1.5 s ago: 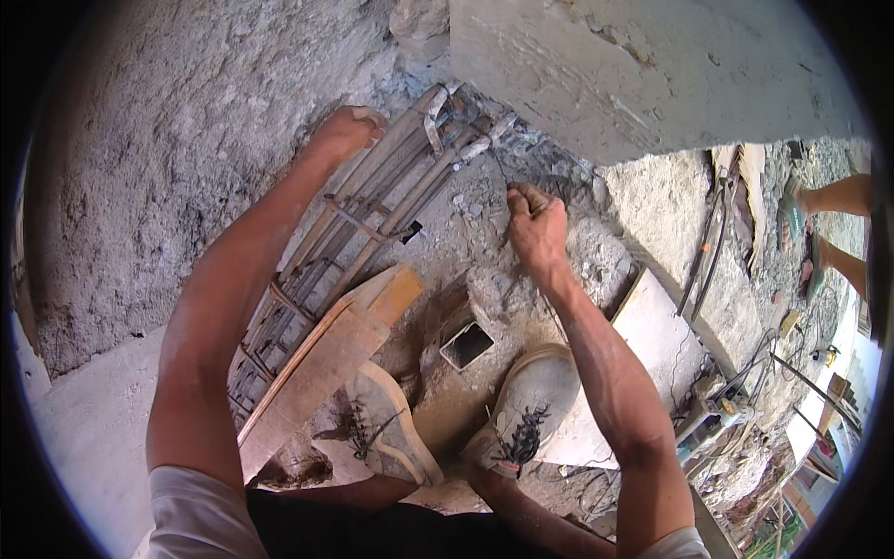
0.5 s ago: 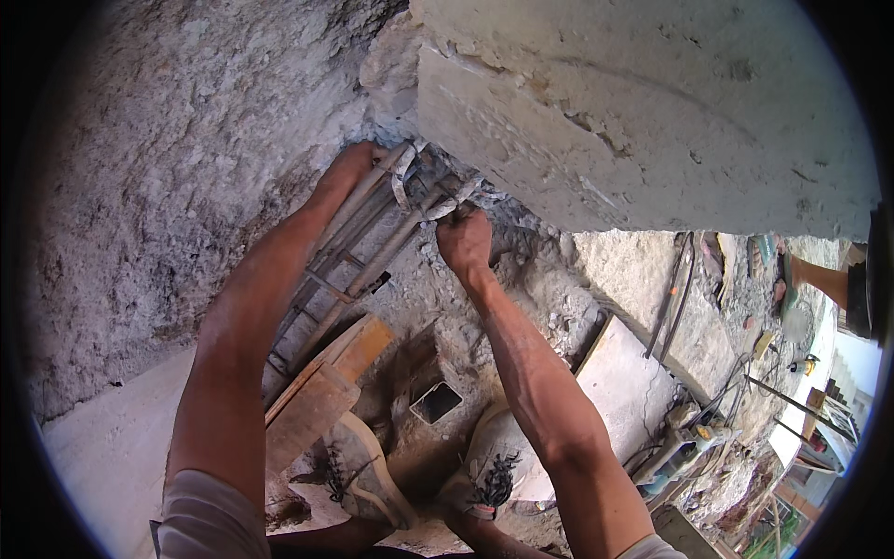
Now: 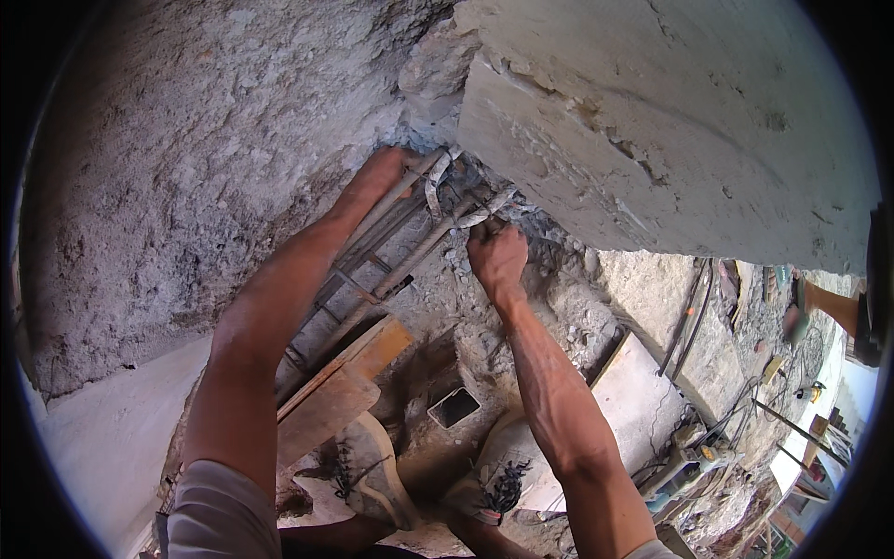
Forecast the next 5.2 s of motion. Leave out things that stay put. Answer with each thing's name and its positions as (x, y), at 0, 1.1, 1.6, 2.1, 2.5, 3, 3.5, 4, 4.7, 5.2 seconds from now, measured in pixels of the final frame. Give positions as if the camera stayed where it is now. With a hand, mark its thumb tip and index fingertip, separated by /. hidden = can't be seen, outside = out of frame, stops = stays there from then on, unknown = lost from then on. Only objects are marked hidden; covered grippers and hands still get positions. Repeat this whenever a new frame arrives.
thin metal tie wire: (486, 214) (483, 216) (508, 216) (505, 221) (488, 229) (481, 278) (485, 244) (478, 234) (482, 225) (481, 223)
left hand: (408, 182)/(415, 174) (406, 178)/(402, 176) (424, 174)/(417, 172) (417, 180)/(410, 180) (434, 167)/(426, 167) (419, 167)/(414, 162) (433, 161)/(423, 148) (423, 169)/(415, 173) (414, 177)/(422, 162) (416, 169)/(418, 162)
right hand: (478, 227)/(480, 225) (467, 228)/(472, 232) (488, 221)/(492, 218) (491, 209)/(495, 222) (498, 240)/(487, 239) (475, 230)/(471, 225) (469, 212)/(467, 203) (460, 198)/(461, 199) (465, 208)/(475, 197) (467, 209)/(478, 195)

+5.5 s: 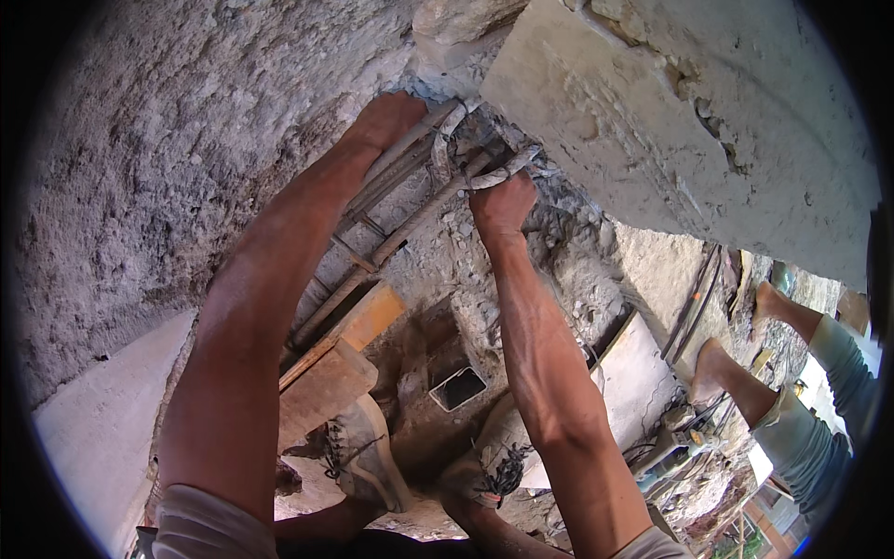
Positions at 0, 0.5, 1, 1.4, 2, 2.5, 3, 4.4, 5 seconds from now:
thin metal tie wire: (494, 184) (489, 197) (493, 183) (484, 188) (479, 202) (491, 219) (521, 176) (493, 230) (486, 197)
left hand: (417, 126)/(413, 121) (408, 133)/(402, 131) (413, 131)/(412, 125) (417, 134)/(402, 127) (414, 136)/(409, 140) (420, 129)/(417, 117) (426, 119)/(440, 104) (409, 118)/(412, 109) (390, 130)/(394, 119)
right hand: (474, 159)/(486, 155) (471, 197)/(476, 209) (482, 175)/(496, 170) (465, 166)/(463, 156) (455, 166)/(450, 163) (465, 160)/(459, 159) (501, 186)/(495, 185) (481, 225)/(480, 207) (468, 197)/(474, 197)

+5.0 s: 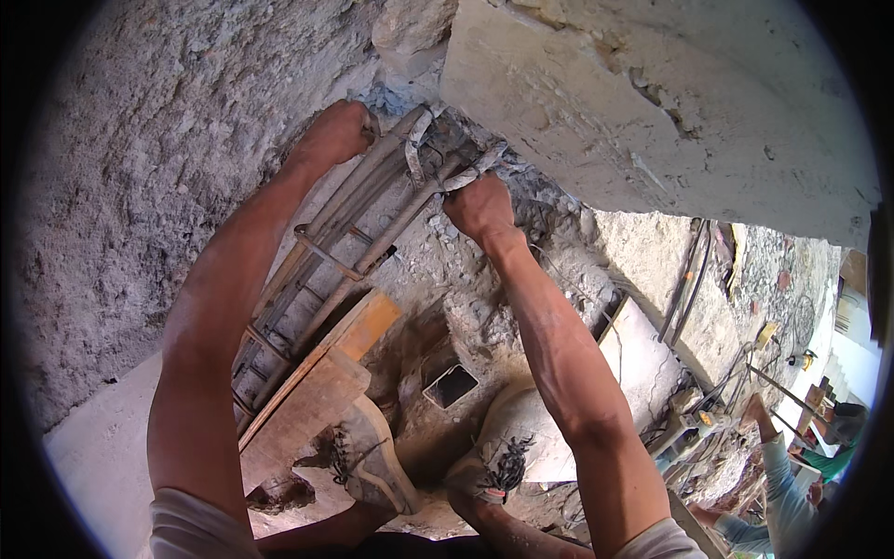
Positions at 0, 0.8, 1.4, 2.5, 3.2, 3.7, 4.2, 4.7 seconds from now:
thin metal tie wire: (468, 198) (494, 185) (484, 203) (527, 278) (516, 286) (526, 300) (544, 333) (541, 340)
left hand: (369, 142)/(371, 131) (390, 149)/(388, 144) (388, 142)/(381, 137) (369, 139)/(363, 134) (354, 191)/(361, 186) (365, 186)/(361, 163) (356, 174)/(348, 155) (356, 176)/(351, 160)
right hand: (451, 200)/(457, 200) (477, 175)/(481, 186) (477, 196)/(472, 181) (481, 192)/(478, 176) (502, 189)/(498, 186) (510, 198)/(504, 193) (527, 198)/(525, 204) (534, 224)/(529, 218)

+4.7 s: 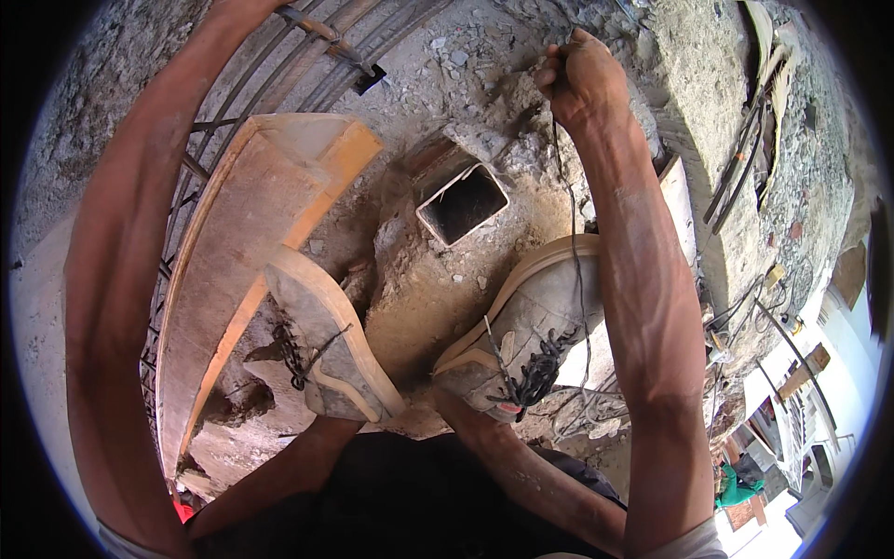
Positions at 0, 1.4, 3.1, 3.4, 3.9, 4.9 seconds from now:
thin metal tie wire: (570, 189) (519, 179) (530, 162) (536, 156) (473, 142) (473, 134)
right hand: (573, 40)/(566, 36) (529, 58)/(528, 55) (506, 56)/(507, 48) (511, 41)/(511, 38) (464, 28)/(477, 23) (439, 16)/(435, 9)

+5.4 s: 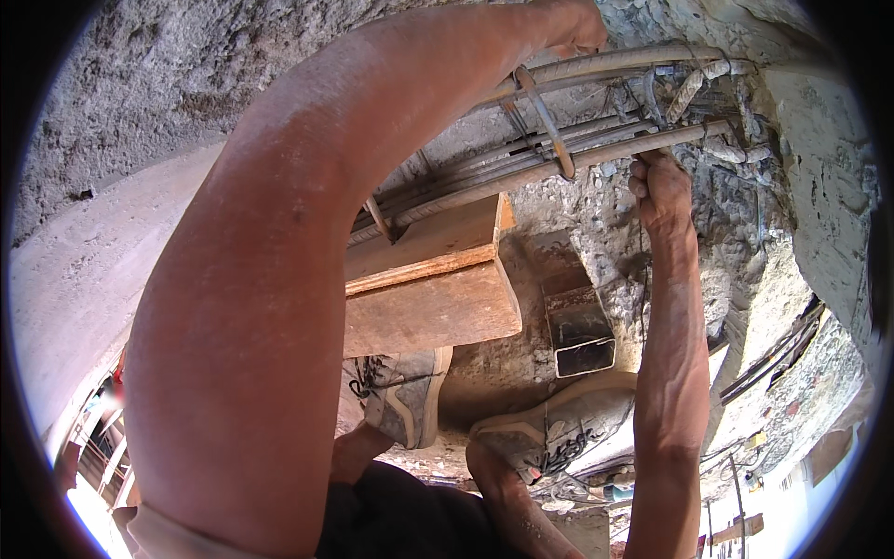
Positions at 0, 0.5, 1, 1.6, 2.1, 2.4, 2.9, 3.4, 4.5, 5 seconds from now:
thin metal tie wire: (644, 266) (648, 271) (632, 270) (632, 248) (608, 245) (612, 252) (598, 231) (579, 232) (612, 239) (605, 218)
left hand: (602, 40)/(593, 34) (619, 40)/(614, 38) (626, 46)/(620, 40) (639, 35)/(627, 20) (575, 48)/(574, 48) (623, 38)/(610, 45) (631, 82)/(600, 92) (602, 41)/(581, 47) (593, 98)/(589, 90) (589, 92)/(579, 83)
right hand: (642, 149)/(636, 139) (644, 167)/(634, 163) (642, 147)/(637, 142) (633, 140)/(626, 130) (614, 135)/(609, 115) (616, 140)/(612, 124) (610, 108)/(590, 106) (590, 111)/(587, 106) (618, 130)/(613, 118) (607, 133)/(601, 129)

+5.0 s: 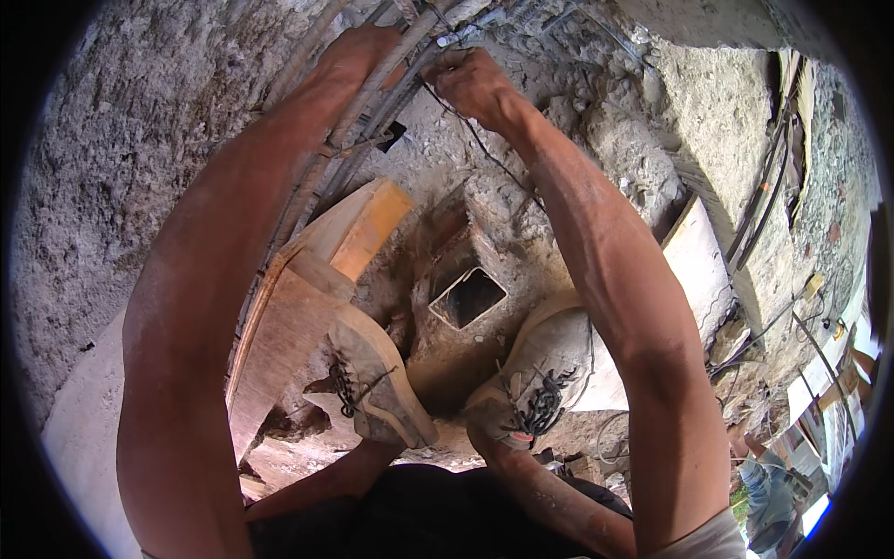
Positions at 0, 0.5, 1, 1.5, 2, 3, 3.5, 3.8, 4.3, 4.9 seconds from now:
thin metal tie wire: (486, 151) (537, 172) (553, 172) (549, 172) (557, 243) (478, 257) (497, 221) (513, 172) (566, 171) (607, 177)
left hand: (388, 59)/(383, 57) (413, 58)/(398, 58) (410, 56)/(403, 63) (282, 39)/(292, 42) (337, 40)/(330, 43) (394, 26)/(390, 25) (397, 29)/(389, 29) (392, 41)/(388, 35) (386, 49)/(383, 48) (366, 35)/(366, 31)
right hand: (430, 78)/(431, 78) (473, 74)/(466, 75) (490, 96)/(482, 102) (533, 132)/(524, 134) (580, 156)/(555, 155) (464, 118)/(457, 117) (478, 100)/(476, 101) (465, 75)/(457, 80) (489, 50)/(481, 54) (506, 55)/(493, 56)

